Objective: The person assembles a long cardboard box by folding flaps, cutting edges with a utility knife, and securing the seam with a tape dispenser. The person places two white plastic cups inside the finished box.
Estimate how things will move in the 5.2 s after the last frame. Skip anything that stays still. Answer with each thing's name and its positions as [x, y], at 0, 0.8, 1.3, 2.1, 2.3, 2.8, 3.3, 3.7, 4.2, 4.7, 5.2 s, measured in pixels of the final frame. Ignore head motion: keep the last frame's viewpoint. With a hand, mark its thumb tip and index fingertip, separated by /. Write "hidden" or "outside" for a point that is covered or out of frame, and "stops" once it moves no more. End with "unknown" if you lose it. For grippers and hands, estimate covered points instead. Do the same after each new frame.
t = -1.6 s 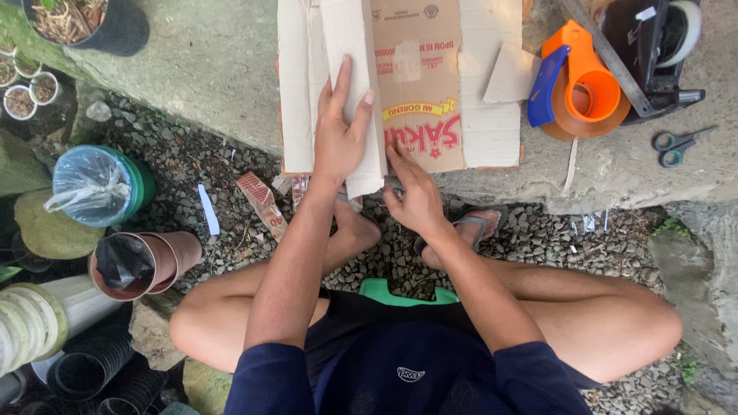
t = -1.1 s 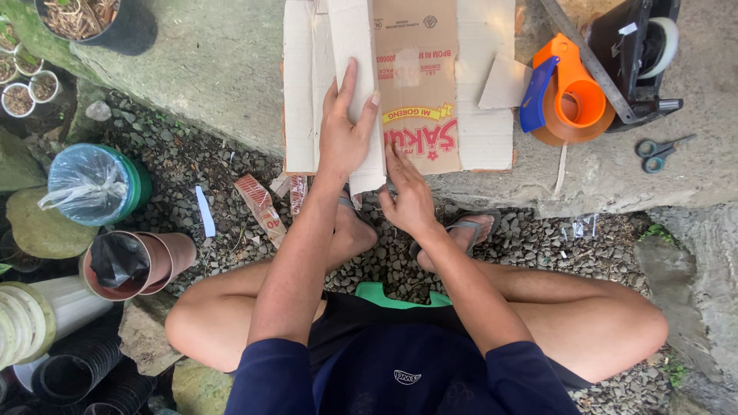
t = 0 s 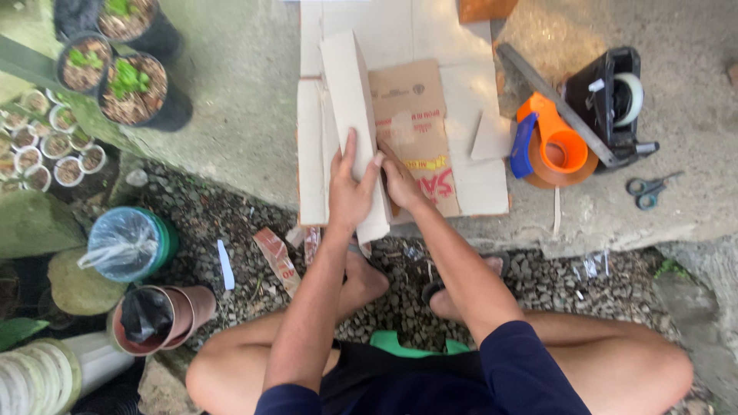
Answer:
folded cardboard box with printed flap: [369, 138] [368, 139] [367, 144] [365, 147] [364, 150] [365, 145] [362, 148] [361, 141] [372, 141] [386, 132] [384, 129]
steel ruler with sharpened tip: [558, 106] [558, 106] [558, 106] [558, 106] [558, 106] [558, 106] [558, 106] [558, 106] [558, 106] [557, 117] [558, 122]
left hand: [378, 161]/[350, 129] [380, 163]/[352, 131] [379, 168]/[335, 135] [376, 171]/[325, 156] [374, 179]/[330, 162] [303, 174]/[310, 164] [318, 86]/[318, 73] [360, 135]/[321, 103] [380, 152]/[343, 112] [385, 147]/[350, 105] [385, 147]/[350, 106]
right hand: [385, 154]/[378, 136] [381, 137]/[370, 123] [371, 95]/[361, 100] [367, 98]/[360, 107] [366, 103]/[364, 113] [361, 94]/[353, 103] [361, 98]/[351, 105] [365, 99]/[366, 103] [381, 106]/[361, 120] [540, 91]/[547, 76] [524, 103]/[543, 93]

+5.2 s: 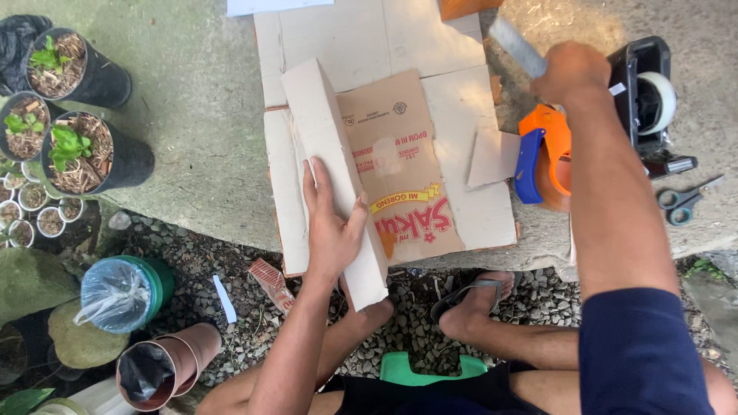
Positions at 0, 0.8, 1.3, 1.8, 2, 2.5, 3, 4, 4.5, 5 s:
steel ruler with sharpened tip: [571, 101] [387, 171] [374, 167] [379, 178] [384, 183] [390, 196] [388, 200] [397, 233] [404, 260] [405, 274]
right hand: [527, 92]/[550, 75] [367, 147]/[366, 135] [357, 140]/[355, 139] [358, 151]/[355, 151] [363, 161]/[362, 164] [368, 179]/[369, 176] [367, 175]/[366, 173] [380, 207]/[378, 202] [381, 234]/[383, 235] [386, 246]/[386, 243]

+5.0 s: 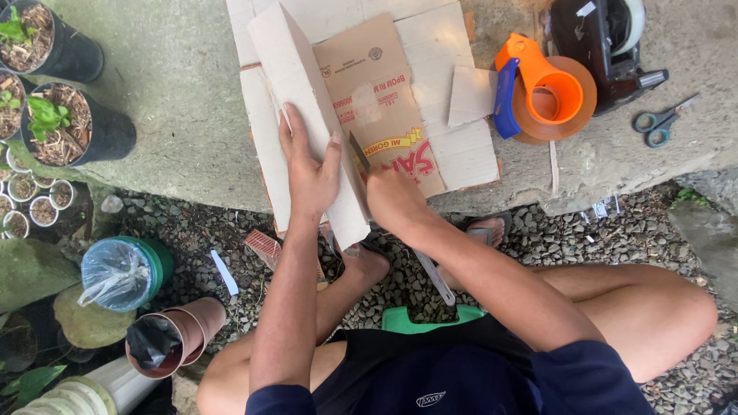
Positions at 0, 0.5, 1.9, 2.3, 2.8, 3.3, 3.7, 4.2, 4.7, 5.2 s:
steel ruler with sharpened tip: [400, 219] [410, 241] [420, 268] [436, 291] [420, 259] [474, 341] [602, 159] [640, 22] [608, 52] [608, 52]
left hand: [336, 139]/[284, 105] [336, 141]/[285, 106] [333, 140]/[283, 105] [334, 137]/[285, 104] [333, 138]/[283, 103] [336, 141]/[285, 105] [333, 140]/[281, 103] [337, 135]/[284, 100] [337, 130]/[283, 96] [318, 142]/[269, 109]
right hand: [377, 187]/[377, 185] [387, 210]/[384, 198] [393, 228]/[393, 217] [412, 265]/[410, 250] [393, 224]/[393, 210] [442, 303]/[436, 290] [601, 158]/[614, 114] [616, 10]/outside [454, 143]/[464, 132] [422, 147]/[436, 147]

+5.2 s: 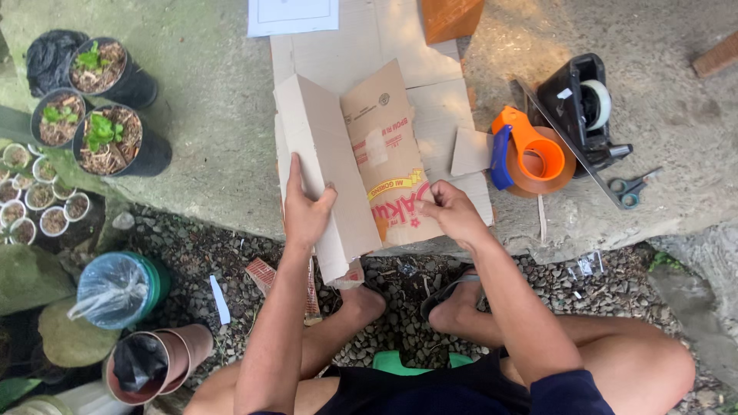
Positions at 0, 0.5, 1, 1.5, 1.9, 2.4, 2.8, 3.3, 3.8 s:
folded cardboard box with printed flap: [349, 173] [353, 173] [351, 175] [330, 179] [325, 182] [326, 181] [338, 225] [347, 305] [351, 326]
left hand: [330, 187]/[292, 156] [326, 196]/[297, 173] [327, 200]/[295, 178] [326, 200]/[290, 176] [298, 190]/[294, 175] [318, 190]/[301, 170] [319, 248]/[317, 225] [321, 332]/[334, 308] [315, 324]/[350, 302]
right hand: [415, 202]/[427, 203] [420, 195]/[430, 192] [414, 198]/[428, 184] [360, 204]/[367, 174] [342, 213]/[360, 176] [341, 207]/[365, 173] [371, 235]/[380, 224] [383, 339]/[389, 312] [377, 405]/[390, 332]

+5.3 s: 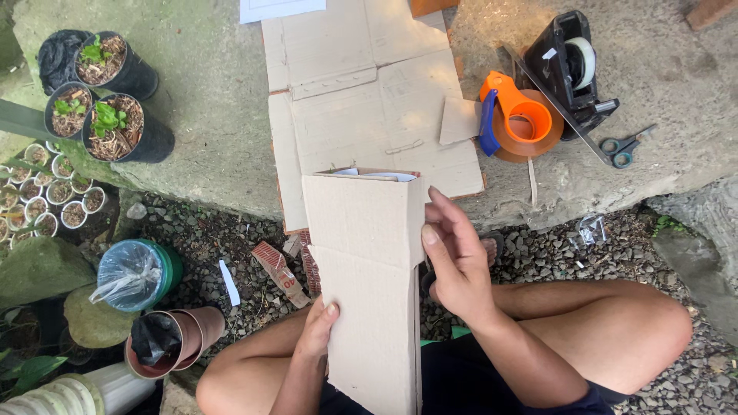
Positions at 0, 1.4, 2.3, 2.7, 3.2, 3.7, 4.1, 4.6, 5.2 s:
folded cardboard box with printed flap: [369, 288] [340, 157] [339, 186] [359, 182] [352, 169] [356, 169] [356, 173] [349, 170] [347, 178]
steel ruler with sharpened tip: [556, 108] [556, 108] [556, 108] [556, 108] [556, 108] [556, 108] [556, 108] [572, 154] [468, 133]
left hand: [334, 306]/[352, 282] [329, 192]/[291, 152] [323, 205]/[318, 187] [332, 210]/[308, 193] [305, 194]/[299, 175] [312, 204]/[292, 188] [326, 205]/[304, 170] [330, 192]/[320, 162] [374, 197]/[372, 179]
right hand: [427, 234]/[429, 195] [419, 229]/[427, 197] [336, 254]/[373, 194] [429, 216]/[423, 209] [442, 212]/[438, 203] [442, 207]/[459, 185] [552, 118]/[553, 114] [561, 134]/[566, 137] [461, 118]/[465, 106]

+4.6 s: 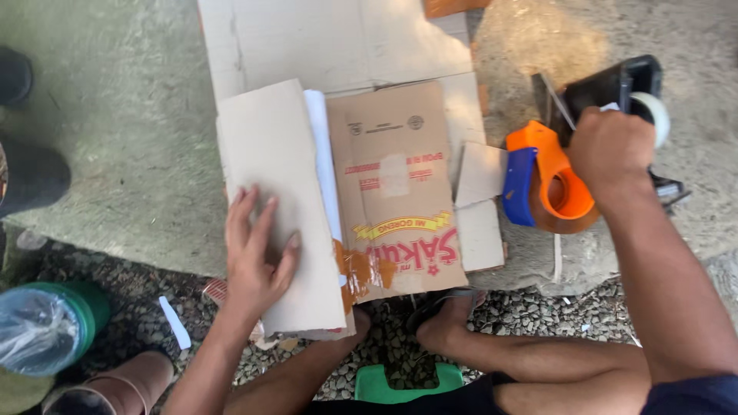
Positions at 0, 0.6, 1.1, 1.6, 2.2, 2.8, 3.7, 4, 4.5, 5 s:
steel ruler with sharpened tip: [594, 161] [491, 177] [400, 186] [392, 194] [393, 205] [389, 198] [394, 229] [397, 243] [402, 232] [400, 229]
left hand: [292, 238]/[273, 201] [353, 237]/[347, 202] [356, 233]/[343, 201] [356, 235]/[342, 198] [355, 235]/[340, 204] [355, 238]/[340, 210] [355, 237]/[344, 203] [353, 235]/[343, 200] [354, 233]/[342, 203] [358, 233]/[345, 206]
right hand: [586, 132]/[590, 135] [483, 149]/[489, 127] [371, 155]/[373, 113] [360, 157]/[360, 115] [358, 166]/[359, 123] [357, 154]/[357, 115] [365, 192]/[366, 148] [369, 207]/[369, 161] [366, 182]/[367, 142] [364, 186]/[364, 141]

